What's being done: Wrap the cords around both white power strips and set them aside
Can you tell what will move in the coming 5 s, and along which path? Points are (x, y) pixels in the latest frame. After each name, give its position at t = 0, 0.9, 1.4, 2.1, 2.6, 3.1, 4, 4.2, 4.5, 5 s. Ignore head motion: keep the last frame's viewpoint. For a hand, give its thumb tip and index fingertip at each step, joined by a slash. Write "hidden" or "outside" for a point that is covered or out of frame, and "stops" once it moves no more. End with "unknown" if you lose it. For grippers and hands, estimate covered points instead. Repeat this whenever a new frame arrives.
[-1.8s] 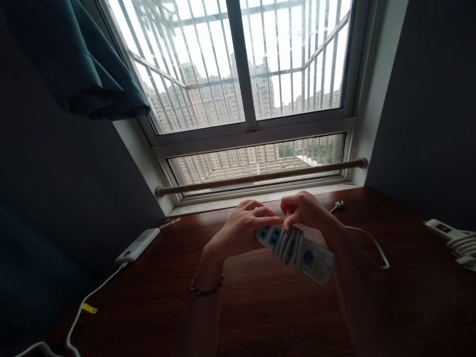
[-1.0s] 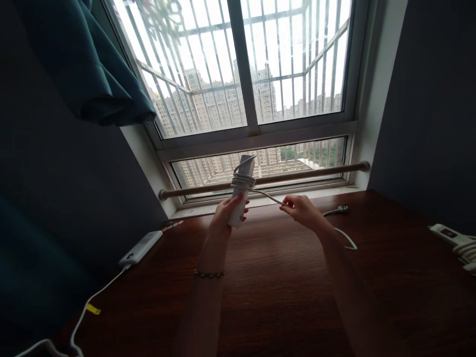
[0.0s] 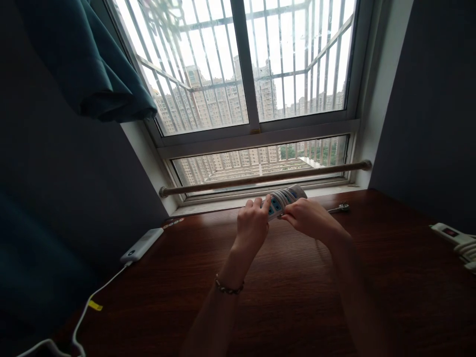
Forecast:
white power strip with blue sockets and cord: (281, 199) (309, 272) (280, 188) (272, 194) (304, 238) (309, 229) (259, 183) (277, 200) (275, 219) (291, 230)
left hand: (262, 219)/(270, 196) (279, 263)/(299, 244) (272, 219)/(266, 191) (270, 217)/(264, 202) (270, 249)/(287, 227) (282, 252)/(287, 202) (254, 203)/(245, 183) (267, 216)/(268, 196) (263, 223)/(273, 209) (275, 236)/(284, 224)
right hand: (284, 217)/(290, 220) (293, 237)/(294, 223) unknown

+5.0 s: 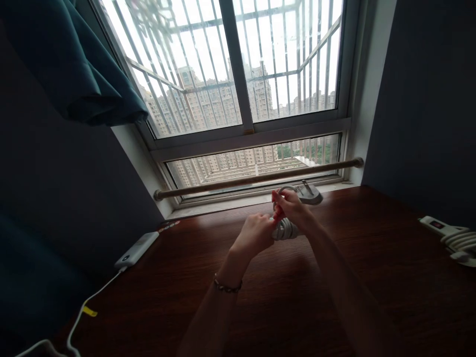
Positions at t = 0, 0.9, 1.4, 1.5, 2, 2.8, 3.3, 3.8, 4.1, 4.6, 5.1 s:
white power strip with blue sockets and cord: (283, 228) (298, 234) (249, 180) (246, 180) (263, 190) (242, 184) (244, 179) (250, 179) (253, 189) (253, 183) (254, 178)
left hand: (269, 235)/(277, 222) (269, 248)/(285, 213) (246, 197)/(246, 191) (243, 193)/(246, 192) (258, 199)/(267, 200) (254, 212)/(239, 194) (260, 213)/(232, 190) (265, 215)/(243, 193) (260, 208)/(253, 199) (267, 212)/(245, 193) (268, 214)/(241, 189)
right hand: (272, 190)/(275, 199) (275, 209)/(281, 216) (275, 218)/(264, 190) (272, 214)/(264, 191) (273, 194)/(276, 190) (263, 206)/(255, 202) (265, 204)/(260, 196) (262, 199)/(267, 202) (262, 195)/(274, 194) (267, 202)/(269, 202) (268, 202)/(273, 195)

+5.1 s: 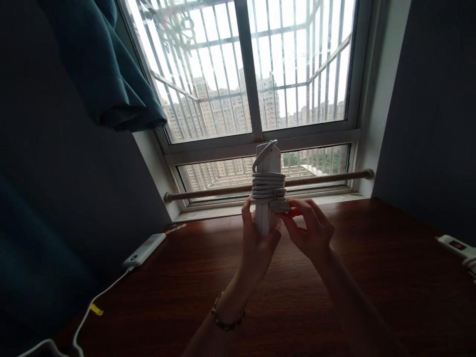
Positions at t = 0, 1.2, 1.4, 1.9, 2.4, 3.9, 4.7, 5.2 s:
white power strip with blue sockets and cord: (268, 187) (269, 184) (269, 186) (271, 187) (268, 195) (277, 194) stops
left hand: (280, 224)/(254, 197) (277, 225)/(246, 193) (274, 227)/(242, 192) (275, 230)/(247, 194) (273, 240)/(239, 198) (273, 243)/(247, 197) (277, 237)/(247, 194) (278, 234)/(243, 196)
right hand: (281, 212)/(286, 205) (283, 209)/(292, 194) (284, 211)/(293, 193) (278, 217)/(290, 203) (280, 231)/(288, 210) (283, 226)/(293, 205) (275, 222)/(297, 200) (279, 218)/(295, 195)

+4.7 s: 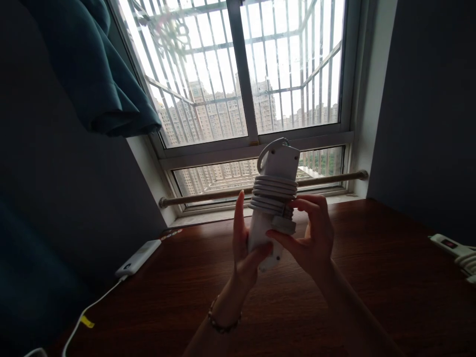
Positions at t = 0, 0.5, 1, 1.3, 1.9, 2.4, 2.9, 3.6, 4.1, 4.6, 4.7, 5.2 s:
white power strip with blue sockets and cord: (273, 200) (269, 200) (269, 199) (265, 199) (254, 201) (249, 192) (265, 189) (264, 189) (269, 191) (262, 188) (262, 189) (267, 190)
left hand: (272, 242)/(242, 199) (273, 240)/(238, 201) (276, 241)/(244, 204) (269, 238)/(243, 205) (233, 219)/(257, 211) (253, 215)/(252, 202) (264, 227)/(245, 194) (269, 224)/(251, 197) (271, 226)/(249, 197) (268, 225)/(238, 196) (267, 226)/(237, 197) (277, 230)/(240, 199)
right hand: (269, 227)/(291, 205) (273, 224)/(289, 200) (281, 222)/(295, 209) (282, 224)/(291, 206) (348, 180)/(332, 184) (313, 206)/(308, 196) (268, 233)/(282, 211) (271, 228)/(273, 225) (277, 223)/(283, 218) (273, 219)/(282, 198) (272, 219)/(282, 201) (272, 224)/(286, 202)

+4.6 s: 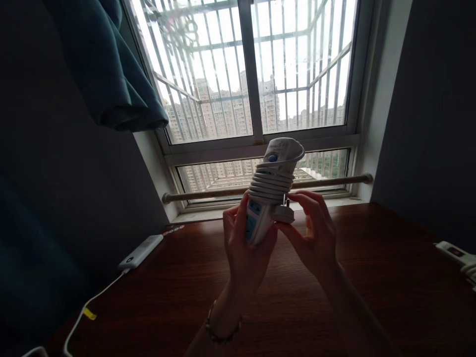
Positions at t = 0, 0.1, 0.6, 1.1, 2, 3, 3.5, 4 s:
white power strip with blue sockets and cord: (270, 187) (270, 188) (275, 190) (276, 193) (281, 197) (423, 283) outside outside
left hand: (274, 224)/(245, 194) (274, 225)/(245, 195) (284, 230)/(249, 197) (284, 232)/(248, 199) (285, 224)/(283, 211) outside/(410, 352) outside outside
right hand: (281, 219)/(291, 198) (279, 219)/(291, 201) (280, 224)/(295, 202) (277, 227)/(293, 209) (279, 217)/(303, 194) (444, 323)/(456, 318) outside outside

